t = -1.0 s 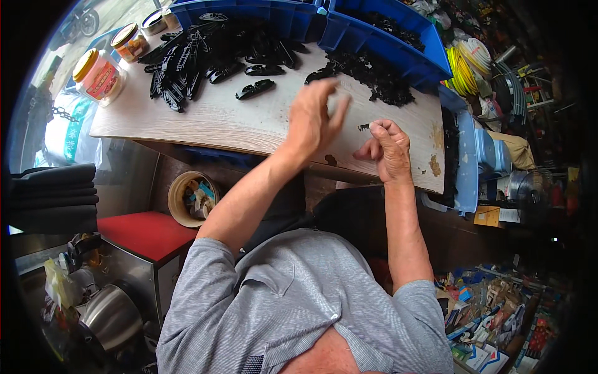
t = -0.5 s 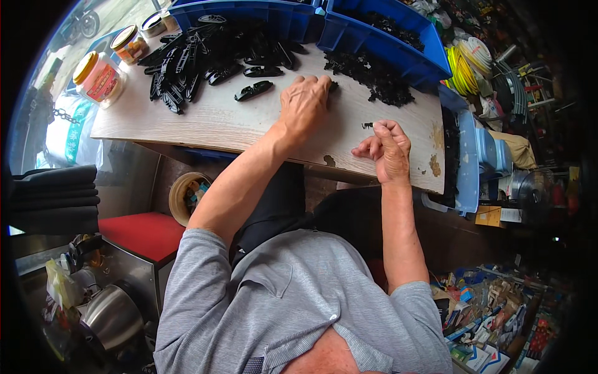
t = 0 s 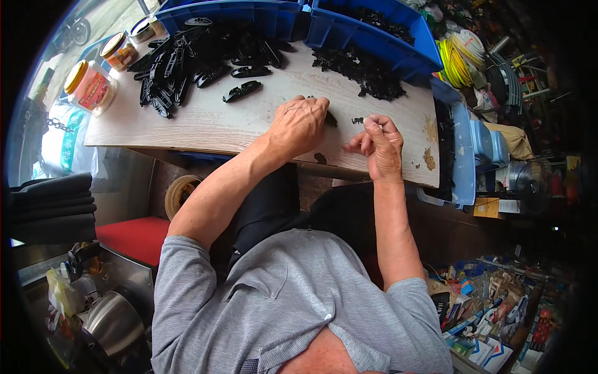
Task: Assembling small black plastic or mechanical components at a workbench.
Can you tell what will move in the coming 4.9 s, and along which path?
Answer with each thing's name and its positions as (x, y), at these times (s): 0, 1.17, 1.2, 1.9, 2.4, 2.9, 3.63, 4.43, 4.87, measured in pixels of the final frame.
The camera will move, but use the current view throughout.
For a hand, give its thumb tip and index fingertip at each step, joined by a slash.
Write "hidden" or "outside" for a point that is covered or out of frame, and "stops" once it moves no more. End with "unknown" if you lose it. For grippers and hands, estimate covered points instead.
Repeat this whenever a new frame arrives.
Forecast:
glossy black oblong plastic shell: (327, 116) (348, 124) (348, 124) (354, 131) (433, 115) hidden hidden hidden hidden
glossy black oblong plastic shell: (242, 91) (242, 91) (242, 91) (242, 91) (242, 91) (242, 91) (242, 91) (323, 119) (342, 126)
small black clip: hidden hidden hidden hidden hidden (369, 113) (365, 123) (355, 118) (355, 128)
left hand: (323, 123)/(322, 113) (356, 130)/(356, 125) (355, 131)/(355, 125) (349, 122)/(350, 126) (359, 97)/(358, 93) (362, 109)/(362, 112) (360, 118)/(361, 121) (317, 123)/(315, 112) (349, 131)/(348, 125)
right hand: (369, 121)/(367, 119) (368, 123)/(368, 119) (367, 123)/(367, 119) (361, 123)/(360, 137) (443, 121)/(432, 128) (384, 113)/(380, 114) (373, 119)/(371, 117) (368, 120)/(364, 120) (363, 123)/(362, 120)

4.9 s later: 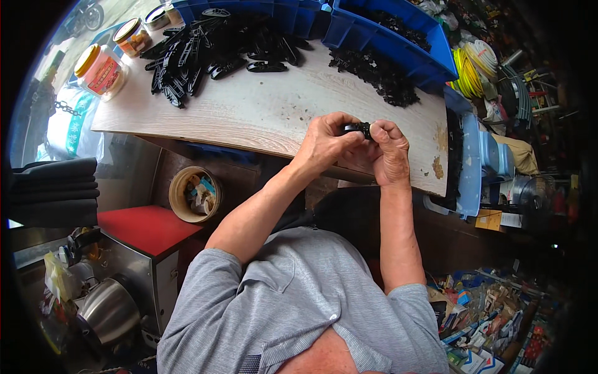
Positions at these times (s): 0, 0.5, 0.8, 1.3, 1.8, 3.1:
glossy black oblong plastic shell: (355, 128) (359, 128) (362, 134) (447, 120) hidden hidden
glossy black oblong plastic shell: (267, 66) (267, 66) (267, 66) (283, 75) (299, 83) (293, 84)
small black clip: hidden hidden hidden hidden (400, 104) (364, 124)
left hand: (362, 134)/(362, 128) (355, 121)/(355, 128) (360, 129)/(359, 133) (272, 86)/(278, 71) (289, 93)/(293, 81) (359, 121)/(360, 119)
right hand: (376, 127)/(375, 124) (369, 126)/(366, 131) (372, 128)/(373, 145) (453, 126)/(446, 131) (399, 108)/(402, 105) (371, 122)/(365, 128)

